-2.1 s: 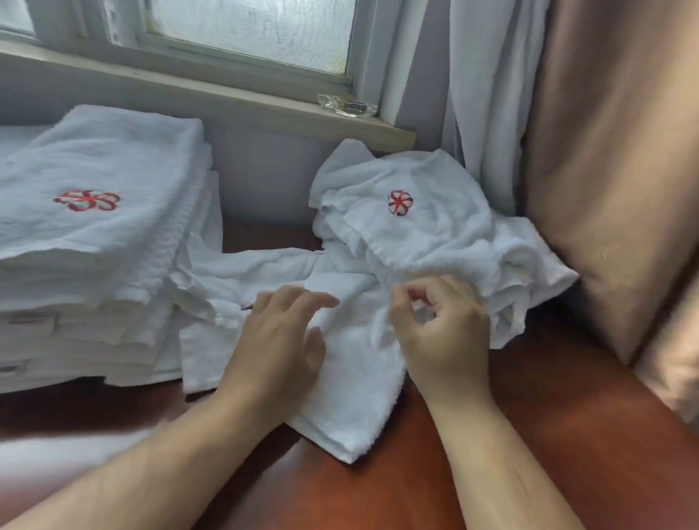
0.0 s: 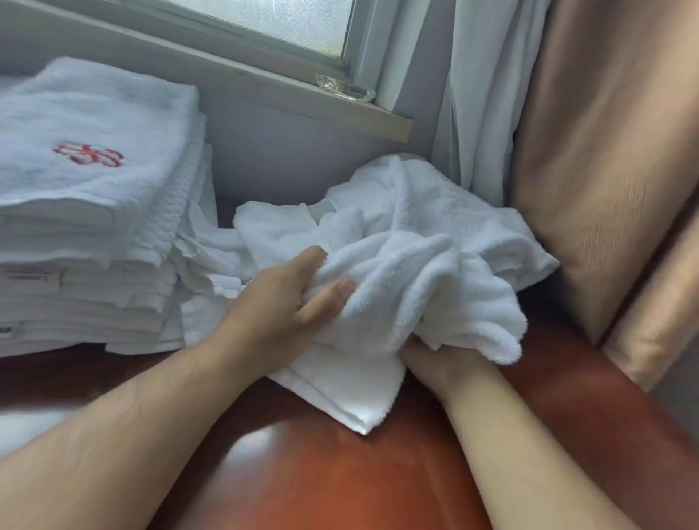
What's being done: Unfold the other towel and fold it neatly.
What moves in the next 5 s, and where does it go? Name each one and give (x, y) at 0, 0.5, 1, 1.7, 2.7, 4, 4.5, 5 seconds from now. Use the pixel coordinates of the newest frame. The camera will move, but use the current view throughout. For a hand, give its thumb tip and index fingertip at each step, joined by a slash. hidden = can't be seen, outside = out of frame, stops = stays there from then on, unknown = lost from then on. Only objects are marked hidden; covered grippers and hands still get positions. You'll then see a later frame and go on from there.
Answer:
white towel with red flower emblem: (399, 290) (460, 292) (458, 489) (431, 387) (416, 379) outside (177, 436) (206, 514)
left hand: (349, 284)/(320, 292) (414, 230)/(349, 251) (397, 428)/(394, 301) (314, 397)/(300, 349) (265, 392)/(250, 355) (105, 455)/(155, 345) (48, 405)/(60, 284) (71, 499)/(108, 466)

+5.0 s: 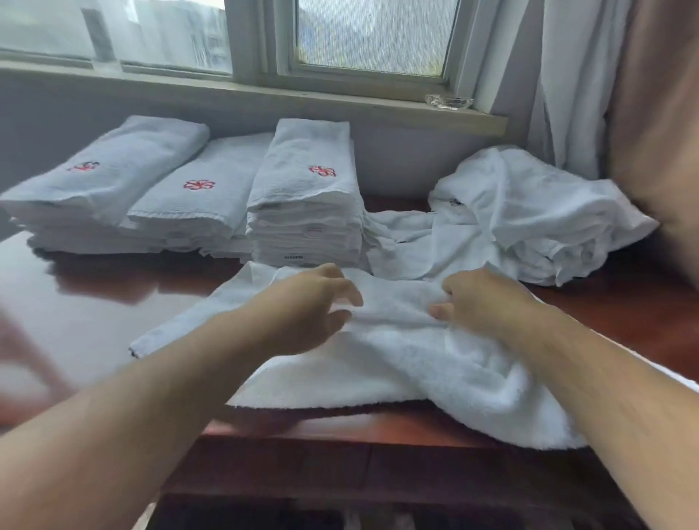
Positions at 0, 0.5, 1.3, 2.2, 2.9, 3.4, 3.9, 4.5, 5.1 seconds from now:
white towel with red flower emblem: (399, 344) (366, 352) (413, 387) (425, 347) (413, 319) (391, 299) (446, 297) (421, 296) (402, 341)
left hand: (353, 314)/(361, 308) (323, 328)/(343, 299) (458, 331)/(426, 316) (423, 291)/(415, 279) (381, 368)/(356, 285) (275, 368)/(267, 327) (310, 259)/(327, 269) (320, 406)/(318, 366) (299, 315)/(310, 289)
right hand: (428, 306)/(457, 309) (385, 253)/(396, 247) (525, 293)/(531, 323) (535, 286)/(554, 308) (442, 328)/(451, 315) (407, 312)/(406, 311) (333, 341)/(339, 264) (408, 217)/(411, 246) (371, 322)/(386, 312)

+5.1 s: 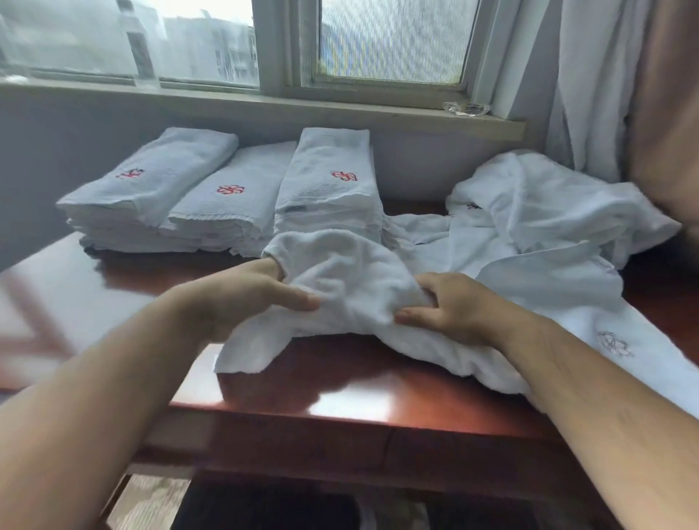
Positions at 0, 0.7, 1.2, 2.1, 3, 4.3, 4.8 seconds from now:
white towel with red flower emblem: (421, 333) (390, 299) (434, 302) (403, 350) (377, 349) (422, 388) (467, 399)
left hand: (325, 305)/(334, 284) (318, 286)/(312, 275) (324, 254)/(313, 267) (350, 299)/(342, 301) (350, 326)/(341, 293) (489, 345)/(485, 306) (516, 333)/(515, 298)
right hand: (391, 316)/(405, 307) (369, 318)/(393, 306) (416, 261)/(435, 273) (458, 298)/(467, 295) (397, 307)/(410, 286) (605, 319)/(601, 315) (614, 344)/(625, 328)

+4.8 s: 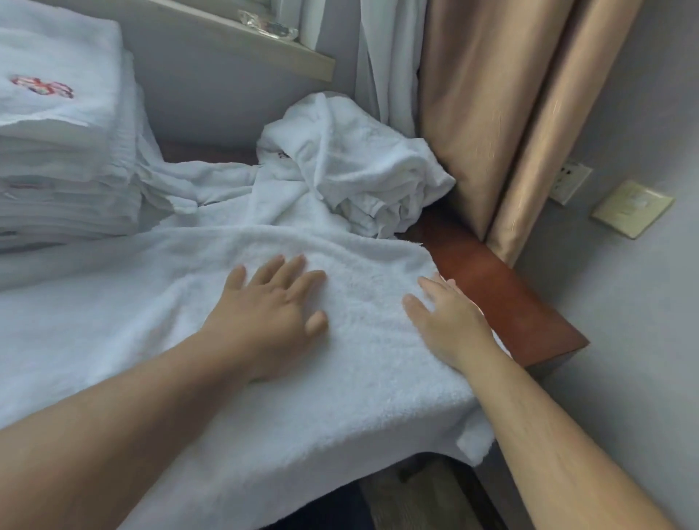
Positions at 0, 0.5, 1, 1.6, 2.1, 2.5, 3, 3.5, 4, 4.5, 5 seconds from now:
white towel with red flower emblem: (278, 388) (285, 379) (262, 344) (250, 349) (276, 384) (279, 387) (278, 378) (278, 385) (271, 384) (241, 368) (267, 394)
left hand: (322, 306)/(323, 264) (330, 303)/(327, 258) (294, 244)/(307, 237) (258, 248)/(264, 230) (317, 300)/(346, 269) (317, 309)/(348, 285) (309, 276)/(322, 254) (300, 271)/(288, 283) (323, 288)/(310, 263) (309, 288)/(286, 273) (306, 286)/(290, 299)
right hand: (409, 297)/(418, 278) (425, 274)/(410, 268) (376, 227)/(373, 230) (381, 223)/(382, 260) (423, 227)/(407, 247) (360, 251)/(385, 273) (421, 230)/(407, 222) (430, 228)/(419, 235) (444, 259)/(433, 282) (427, 225)/(413, 243) (439, 233)/(427, 252)

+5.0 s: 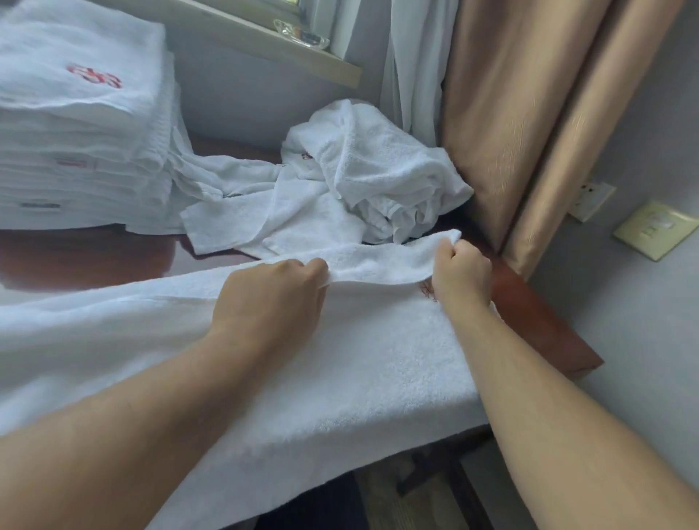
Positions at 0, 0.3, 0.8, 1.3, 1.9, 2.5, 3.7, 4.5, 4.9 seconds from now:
white towel with red flower emblem: (273, 382) (280, 379) (282, 403) (284, 402) (286, 410) (265, 407) (186, 381) (143, 404) (117, 417)
left hand: (319, 278)/(303, 289) (322, 279)/(306, 289) (370, 327)/(335, 334) (359, 335)/(323, 341) (373, 357)/(346, 358) (294, 371)/(326, 292) outside outside outside
right hand: (453, 239)/(441, 258) (439, 271)/(445, 304) (515, 282)/(508, 305) (490, 300)/(481, 319) (519, 317)/(526, 339) (391, 282)/(393, 271) (96, 278)/(122, 254) (135, 301)/(153, 283) (176, 318)/(166, 296)

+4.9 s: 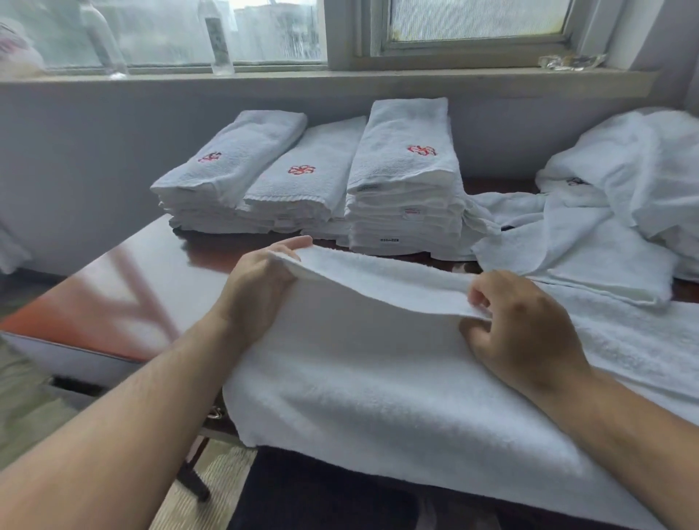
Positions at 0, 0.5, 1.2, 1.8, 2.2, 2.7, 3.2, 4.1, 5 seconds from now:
white towel with red flower emblem: (486, 393) (469, 392) (484, 398) (540, 394) (548, 408) (571, 410) (570, 416) (556, 378) (529, 336)
left hand: (293, 273)/(302, 277) (297, 276)/(283, 251) (310, 289)/(299, 253) (438, 342)/(454, 327) (417, 341)/(434, 306) (329, 400)/(339, 365) (332, 425)/(322, 399) (356, 373)/(350, 330) (315, 265)/(308, 271)
right hand: (481, 330)/(482, 311) (449, 336)/(443, 326) (443, 351)/(421, 327) (595, 358)/(568, 328) (501, 346)/(497, 300) (402, 483)/(402, 425) (427, 451)/(432, 469) (410, 374)/(433, 355) (450, 280)/(468, 284)

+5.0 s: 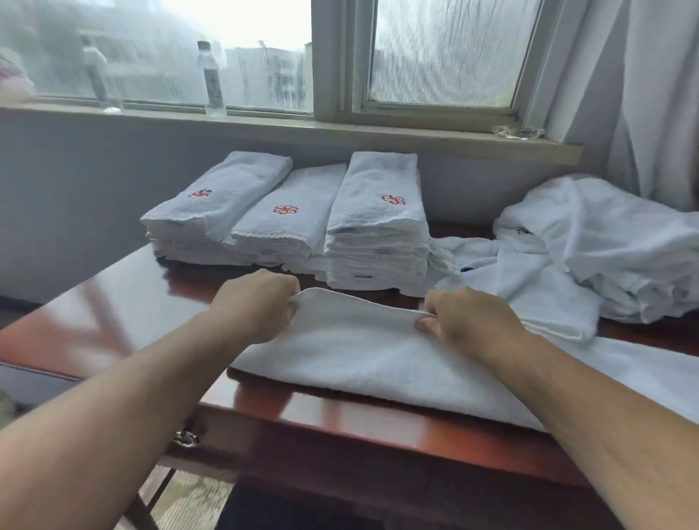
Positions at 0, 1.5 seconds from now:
white towel with red flower emblem: (481, 366) (582, 402)
left hand: (295, 298)/(288, 303) (697, 374)/(652, 369)
right hand: (414, 314)/(430, 319) outside

